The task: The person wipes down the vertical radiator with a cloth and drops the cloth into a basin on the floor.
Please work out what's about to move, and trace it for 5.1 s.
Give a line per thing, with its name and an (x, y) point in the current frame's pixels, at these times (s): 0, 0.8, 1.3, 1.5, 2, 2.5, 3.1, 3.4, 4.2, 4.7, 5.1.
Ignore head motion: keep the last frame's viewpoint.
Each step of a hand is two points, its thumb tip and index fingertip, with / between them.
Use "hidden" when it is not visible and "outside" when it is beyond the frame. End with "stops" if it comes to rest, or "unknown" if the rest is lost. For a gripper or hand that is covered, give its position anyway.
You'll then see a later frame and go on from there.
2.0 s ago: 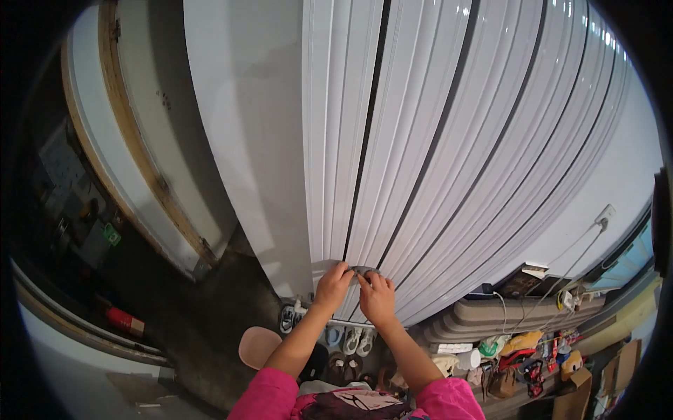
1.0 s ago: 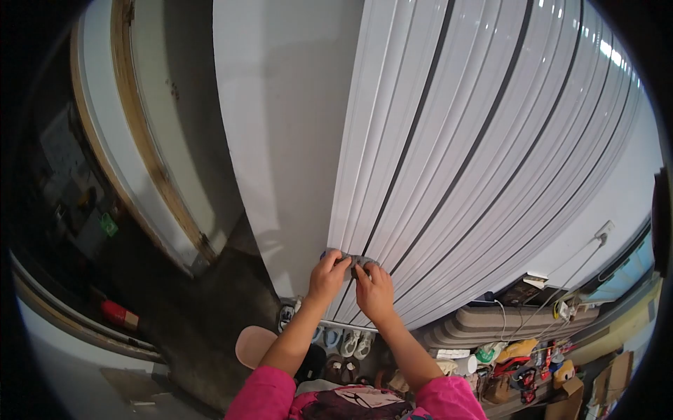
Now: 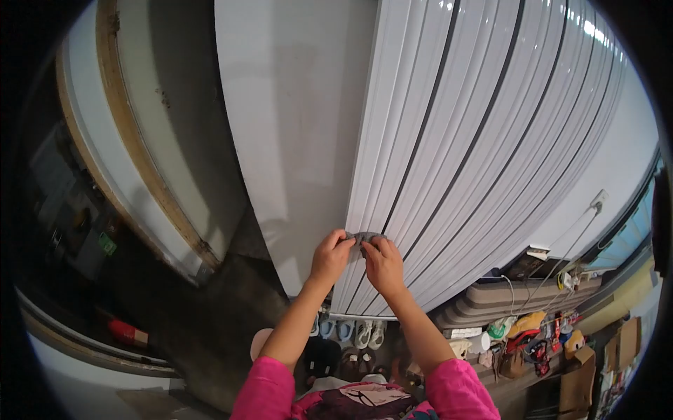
gray cleaning cloth: (361, 240) (353, 271) (361, 257) (358, 262) (354, 275) (353, 287) (382, 270) (375, 282) (401, 275) (391, 291) (431, 273)
left hand: (348, 245)/(351, 239) (343, 273)/(346, 269) (349, 260)/(351, 256) (347, 264)/(349, 260) (344, 277)/(346, 276) (345, 287)/(347, 285) (373, 270)/(376, 269) (367, 281)/(371, 280) (393, 275)/(397, 275) (384, 291)/(388, 289) (421, 273)/(425, 270)
right hand: (370, 255)/(364, 241) (358, 285)/(354, 272) (368, 268)/(362, 257) (364, 271)/(359, 261) (357, 283)/(354, 277) (357, 291)/(355, 289) (386, 275)/(386, 272) (380, 286)/(379, 283) (404, 280)/(404, 278) (394, 298)/(393, 295) (435, 276)/(435, 273)

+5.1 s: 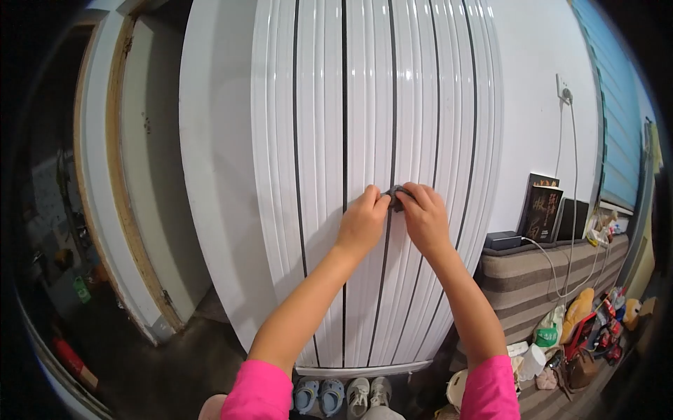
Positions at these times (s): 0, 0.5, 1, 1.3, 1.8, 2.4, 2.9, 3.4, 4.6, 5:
gray cleaning cloth: (396, 197) (395, 230) (396, 264) (425, 208) (422, 248) (448, 208) (445, 235) (443, 269) (453, 282) (449, 251)
left hand: (382, 205)/(385, 197) (384, 241)/(388, 234) (384, 270)/(384, 269) (415, 212)/(419, 207) (414, 254)/(417, 250) (436, 214)/(440, 210) (431, 245)/(438, 239) (431, 274)/(435, 270) (436, 289)/(441, 284) (434, 260)/(442, 250)
right hand: (406, 203)/(401, 192) (402, 238)/(399, 231) (405, 272)/(400, 264) (434, 219)/(429, 207) (430, 259)/(427, 250) (457, 215)/(453, 204) (451, 242)/(449, 235) (450, 277)/(446, 270) (462, 290)/(457, 281) (455, 264)/(451, 252)

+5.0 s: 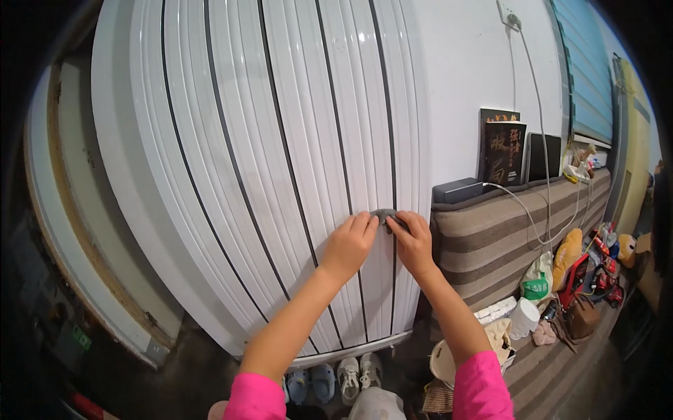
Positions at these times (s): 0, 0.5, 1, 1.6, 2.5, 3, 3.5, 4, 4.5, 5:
gray cleaning cloth: (385, 217) (384, 263) (334, 206) (344, 255) (297, 256) (302, 291) (250, 244) (264, 279) (218, 245) (237, 281)
left hand: (367, 231)/(374, 217) (370, 274)/(373, 265) (316, 222)/(323, 212) (331, 268)/(335, 259) (283, 273)/(286, 261) (287, 304)/(292, 295) (241, 260)/(242, 247) (257, 293)/(258, 282) (211, 260)/(211, 247) (232, 295)/(231, 284)
right hand: (398, 230)/(389, 217) (396, 274)/(388, 265) (358, 220)/(345, 205) (361, 267)/(349, 258) (316, 267)/(302, 259) (321, 299)/(308, 292) (269, 256)/(256, 247) (285, 295)/(270, 284) (235, 257)/(225, 246) (252, 292)/(241, 283)

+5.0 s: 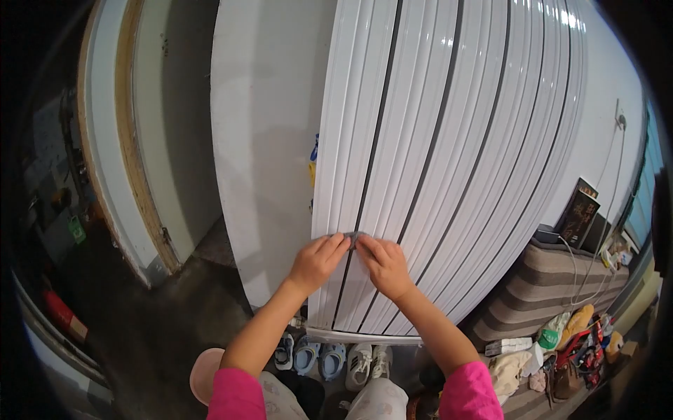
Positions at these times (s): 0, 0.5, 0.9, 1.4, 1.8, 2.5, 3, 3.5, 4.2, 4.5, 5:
gray cleaning cloth: (353, 238) (334, 219) (325, 234) (321, 283) (359, 248) (357, 283) (410, 243) (397, 278) (451, 251) (438, 272) (423, 298)
left hand: (337, 251)/(346, 239) (316, 228)/(324, 216) (313, 240)/(319, 232) (312, 289)/(316, 283) (340, 260)/(350, 250) (345, 291)/(351, 280) (391, 256)/(402, 246) (383, 287)/(392, 278) (435, 261)/(446, 251) (423, 281)/(432, 272) (408, 306)/(417, 298)
right hand: (363, 256)/(358, 242) (351, 239)/(345, 224) (339, 250)/(333, 237) (332, 297)/(326, 286) (372, 265)/(368, 252) (367, 297)/(363, 290) (421, 258)/(419, 248) (403, 291)/(401, 284) (457, 265)/(457, 255) (444, 283)/(443, 275) (429, 309)/(428, 303)

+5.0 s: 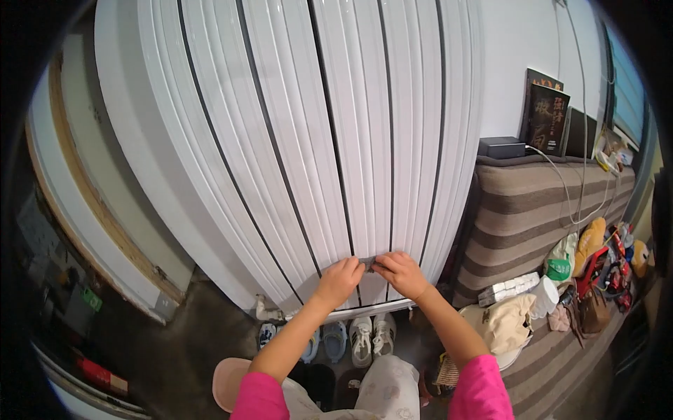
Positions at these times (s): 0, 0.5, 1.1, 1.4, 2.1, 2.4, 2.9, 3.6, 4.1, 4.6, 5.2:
gray cleaning cloth: (368, 262) (408, 202) (405, 258) (444, 202) (433, 254) (424, 279) (408, 245) (391, 275) (377, 269) (361, 294) (341, 280)
left hand: (353, 275)/(361, 265) (392, 221)/(402, 202) (390, 272)/(396, 262) (428, 226)/(438, 210) (419, 269)/(427, 256) (415, 286)/(417, 280) (393, 260)/(401, 247) (378, 286)/(381, 276) (364, 283)/(368, 269) (350, 309)/(354, 299) (330, 294)/(334, 281)
right hand: (380, 273)/(375, 267) (421, 217)/(415, 204) (415, 270)/(409, 261) (457, 218)/(452, 206) (443, 259)/(440, 251) (435, 286)/(429, 275) (421, 255)/(414, 245) (406, 287)/(397, 275) (388, 278)/(380, 269) (376, 303)/(365, 292) (354, 289)/(344, 279)

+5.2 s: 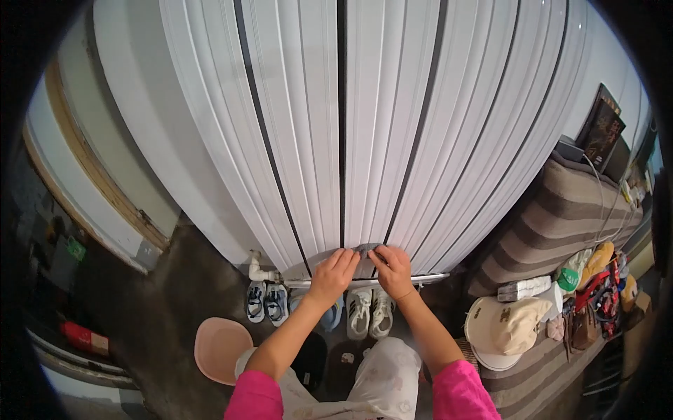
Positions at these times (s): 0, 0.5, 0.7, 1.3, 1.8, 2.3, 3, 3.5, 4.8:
gray cleaning cloth: (365, 251) (346, 262) (324, 215) (322, 268) (272, 216) (289, 265) (317, 248) (324, 282) (366, 281)
left hand: (349, 266)/(357, 252) (333, 272)/(336, 262) (304, 229)/(309, 215) (312, 272)/(315, 266) (262, 224)/(260, 219) (282, 268)/(280, 263) (309, 265)/(309, 250) (316, 292)/(318, 282) (357, 294)/(362, 282)
right hand: (378, 263)/(369, 251) (364, 274)/(352, 260) (346, 237)/(332, 219) (334, 279)/(325, 270) (293, 236)/(276, 217) (303, 280)/(293, 266) (333, 264)/(323, 250) (333, 292)/(330, 283) (377, 293)/(373, 283)

